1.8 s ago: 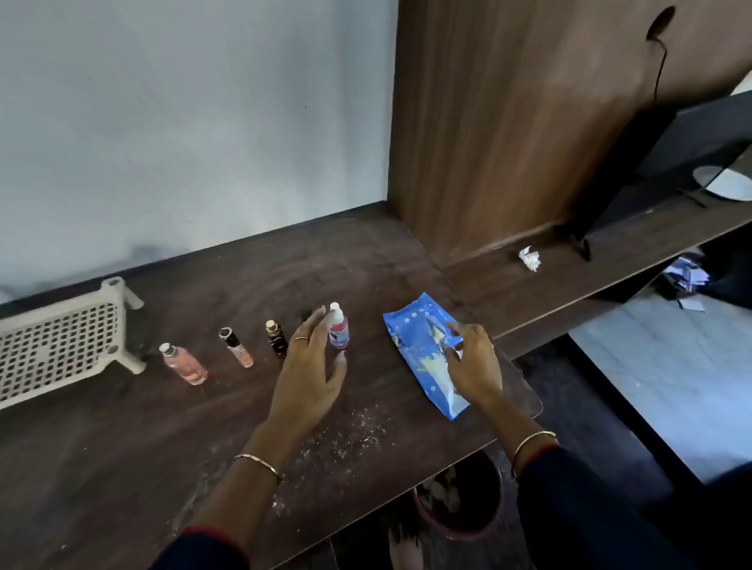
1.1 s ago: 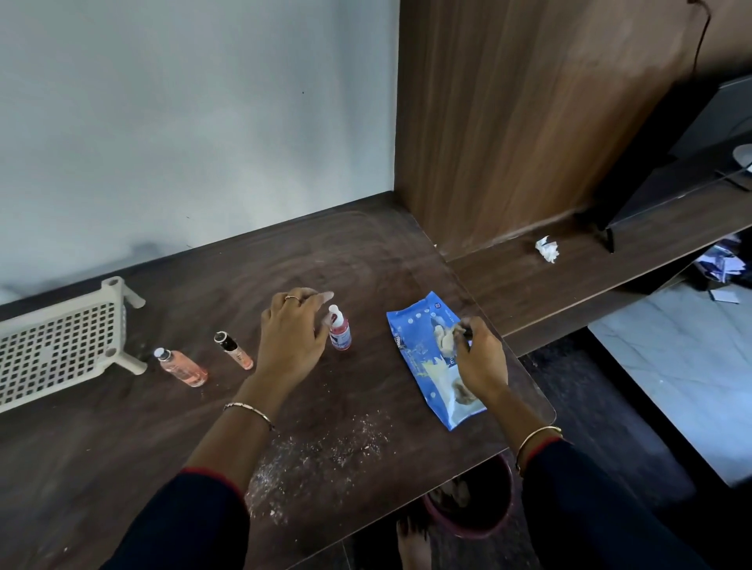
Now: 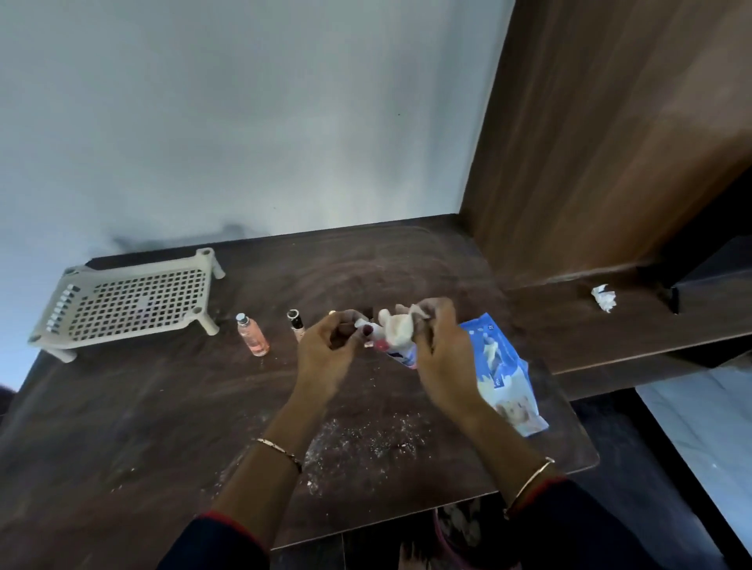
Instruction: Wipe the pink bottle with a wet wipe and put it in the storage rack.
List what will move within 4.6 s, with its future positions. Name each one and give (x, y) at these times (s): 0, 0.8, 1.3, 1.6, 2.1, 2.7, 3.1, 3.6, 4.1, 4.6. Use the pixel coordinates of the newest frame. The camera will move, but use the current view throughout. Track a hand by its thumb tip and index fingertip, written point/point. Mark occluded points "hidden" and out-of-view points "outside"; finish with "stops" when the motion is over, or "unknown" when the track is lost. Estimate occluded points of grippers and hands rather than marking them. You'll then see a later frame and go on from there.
pink spray bottle with white cap: (391, 347) (363, 320) (347, 324) (349, 321) (345, 326) (355, 316) (346, 312) (355, 307) (352, 307) (366, 319)
white wet wipe: (398, 326) (406, 323) (348, 306) (371, 308) (361, 308) (370, 303) (357, 305) (379, 328) (362, 312) (399, 331)
left hand: (365, 332)/(364, 319) (325, 313)/(321, 305) (334, 318)/(333, 315) (315, 316)/(313, 312) (325, 321)/(323, 315) (323, 306)/(321, 297) (328, 303)/(327, 296) (311, 302)/(311, 296) (337, 301)/(338, 295) (328, 308)/(329, 301)
right hand: (415, 315)/(416, 307) (430, 315)/(421, 288) (356, 339)/(350, 310) (381, 342)/(379, 340) (374, 337)/(369, 329) (387, 326)/(390, 331) (352, 318)/(351, 303) (389, 345)/(378, 329) (370, 323)/(356, 303) (408, 343)/(397, 328)

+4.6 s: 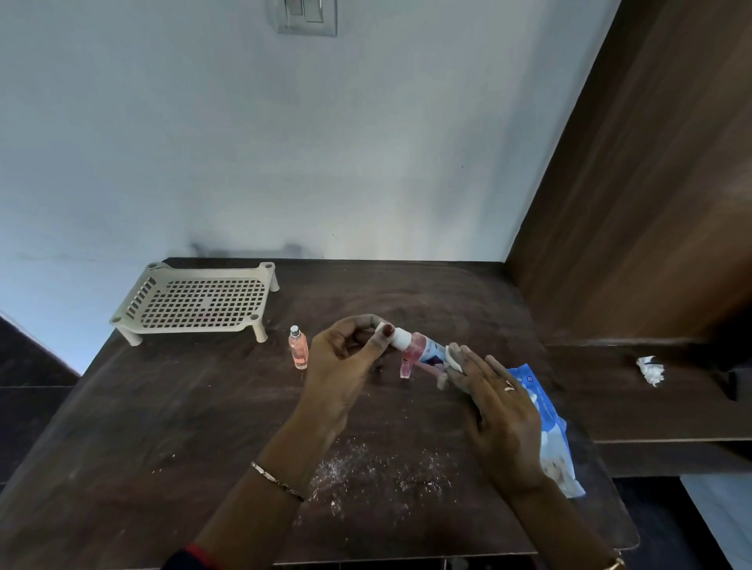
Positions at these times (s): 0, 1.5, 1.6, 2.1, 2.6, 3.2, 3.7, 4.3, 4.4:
pink spray bottle with white cap: (421, 348) (399, 372) (398, 373) (366, 381) (343, 419) (345, 433) (356, 461) (355, 479) (357, 481)
white wet wipe: (451, 363) (432, 386) (428, 381) (398, 399) (369, 422) (369, 449) (350, 438) (392, 465) (372, 465)
left hand: (391, 331)/(391, 325) (372, 343)/(380, 324) (374, 342)/(382, 325) (345, 347)/(355, 331) (329, 377)/(342, 360) (316, 398)/(329, 380) (333, 434)/(329, 423) (334, 458)/(331, 447) (338, 458)/(334, 449)
right hand: (459, 376)/(449, 361) (430, 413)/(437, 413) (423, 407)/(428, 400) (389, 415)/(396, 411) (366, 426)/(369, 425) (343, 474)/(361, 415) (343, 459)/(351, 418) (405, 467)/(409, 483) (383, 465)/(390, 479)

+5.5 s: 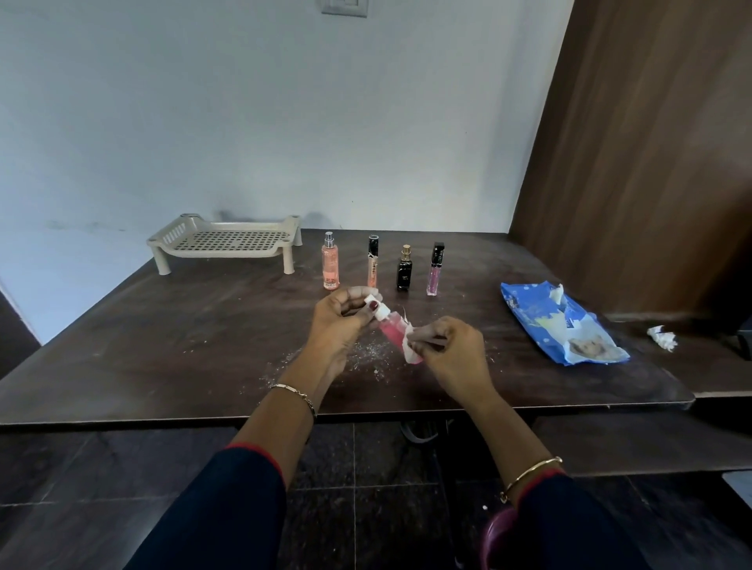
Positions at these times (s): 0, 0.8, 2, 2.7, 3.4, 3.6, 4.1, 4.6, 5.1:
pink spray bottle with white cap: (394, 328) (404, 329) (416, 310) (414, 292) (411, 285) (414, 282) (409, 297) (402, 298) (393, 304)
white wet wipe: (410, 344) (418, 346) (440, 319) (417, 330) (423, 265) (408, 287) (423, 277) (405, 281) (388, 279)
left hand: (377, 309)/(378, 295) (397, 308)/(397, 290) (404, 279)/(403, 261) (414, 313)/(415, 280) (430, 301)/(416, 286) (421, 304)/(416, 283) (418, 316)/(406, 285) (401, 296)/(418, 283) (390, 292)/(405, 286)
right hand: (412, 345)/(411, 338) (415, 343)/(416, 325) (434, 315)/(417, 315) (413, 318)/(400, 328) (438, 277)/(426, 262) (427, 312)/(406, 296) (442, 287)/(437, 296) (421, 304)/(405, 286) (409, 300)/(395, 287)

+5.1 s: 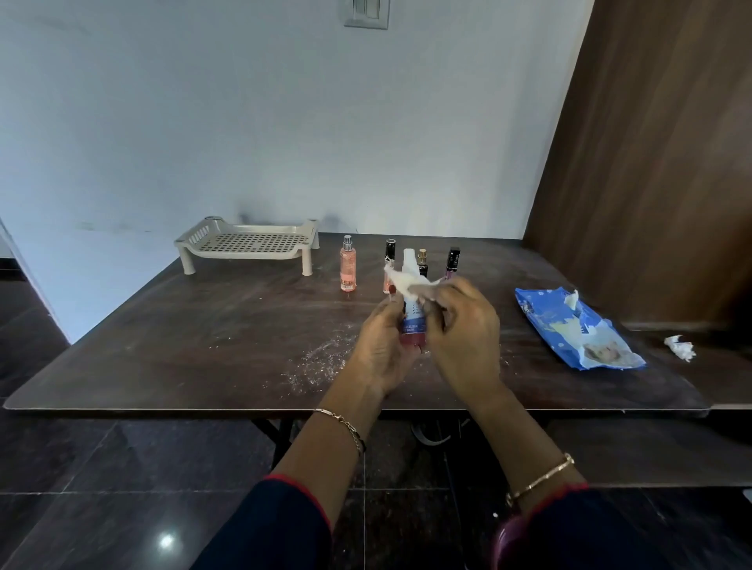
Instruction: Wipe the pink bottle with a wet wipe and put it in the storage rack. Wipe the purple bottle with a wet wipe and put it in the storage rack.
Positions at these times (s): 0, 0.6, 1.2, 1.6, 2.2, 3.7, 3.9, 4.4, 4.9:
pink spray bottle with white cap: (412, 306) (402, 309) (354, 295) (279, 259) (272, 226) (286, 230) stops
white wet wipe: (408, 281) (399, 286) (368, 323) (323, 282) (303, 267) (483, 279) (487, 280) (486, 276) (471, 308)
slim purple bottle with black cap: (451, 266) (451, 266) (451, 266) (451, 266) (451, 266) (451, 266) (454, 272) (461, 289) (449, 332)
left hand: (409, 294)/(423, 289) (392, 290)/(419, 293) (336, 282)/(365, 285) (273, 239)/(278, 251) (277, 214)/(265, 214) (449, 240)/(456, 235) (453, 241)/(460, 242) (466, 250)/(464, 247) (452, 298)/(453, 292)
right hand: (428, 302)/(415, 289) (423, 307)/(408, 294) (391, 338)/(376, 328) (332, 295)/(328, 283) (310, 274)/(309, 268) (482, 294)/(489, 288) (485, 292)/(491, 285) (481, 295)/(490, 288) (474, 319)/(474, 310)

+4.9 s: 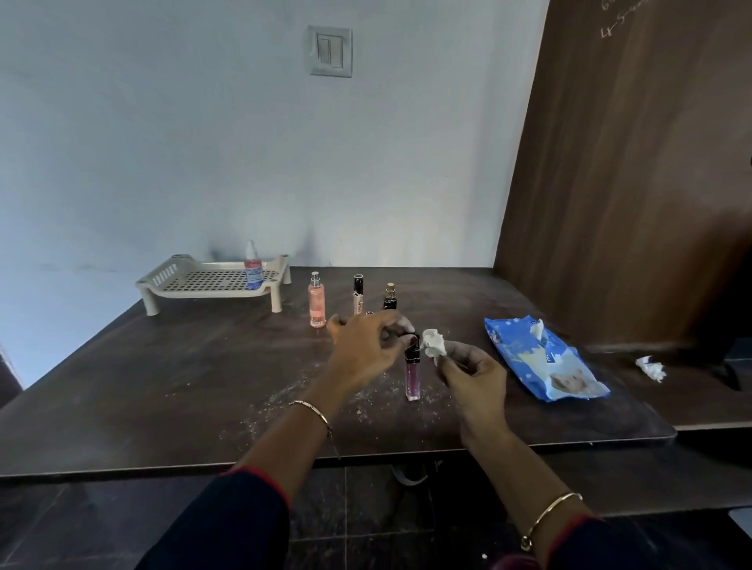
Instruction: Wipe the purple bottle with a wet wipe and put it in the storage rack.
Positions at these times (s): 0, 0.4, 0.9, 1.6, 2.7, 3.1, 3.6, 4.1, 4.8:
white wet wipe: (434, 343) (419, 346) (415, 347) (418, 350) (416, 377) (413, 394) (414, 386) (421, 347) (422, 355)
left hand: (414, 334)/(415, 328) (398, 339)/(419, 336) (390, 340)/(420, 338) (391, 338)/(419, 340) (432, 336)/(414, 347) (430, 335)/(419, 338) (423, 340)/(424, 337) (417, 335)/(422, 333) (413, 331)/(421, 335)
right hand: (437, 354)/(437, 346) (419, 348)/(429, 342) (417, 350)/(431, 347) (419, 359)/(427, 344) (411, 371)/(432, 382) (410, 381)/(425, 388) (410, 379)/(427, 386) (416, 340)/(429, 342) (412, 346)/(423, 348)

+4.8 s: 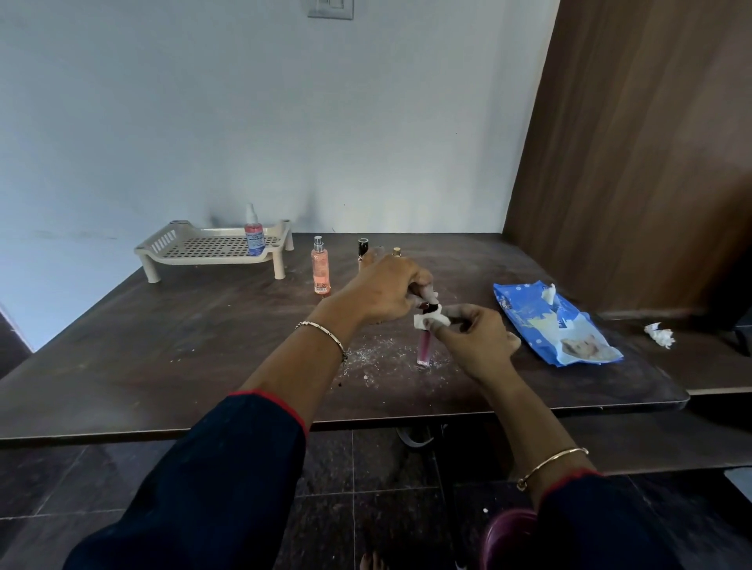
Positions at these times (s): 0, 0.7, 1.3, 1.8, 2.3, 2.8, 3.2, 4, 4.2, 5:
white wet wipe: (430, 320) (422, 348) (430, 306) (415, 339) (418, 337) (415, 361) (422, 337) (426, 341) (426, 334) (425, 320)
left hand: (421, 296)/(430, 299) (433, 307)/(429, 312) (428, 298)/(419, 313) (428, 302)/(417, 311) (429, 305)/(419, 309) (424, 314)/(418, 309) (421, 315)/(425, 304) (435, 292)/(438, 305) (433, 274)/(441, 304) (404, 313)/(427, 291)
right hand: (420, 311)/(431, 313) (421, 342)/(434, 336) (422, 298)/(433, 302) (411, 330)/(431, 336) (417, 331)/(443, 355) (410, 352)/(425, 355) (414, 332)/(432, 341) (414, 341)/(422, 333) (414, 337)/(425, 331) (422, 328)/(421, 311)

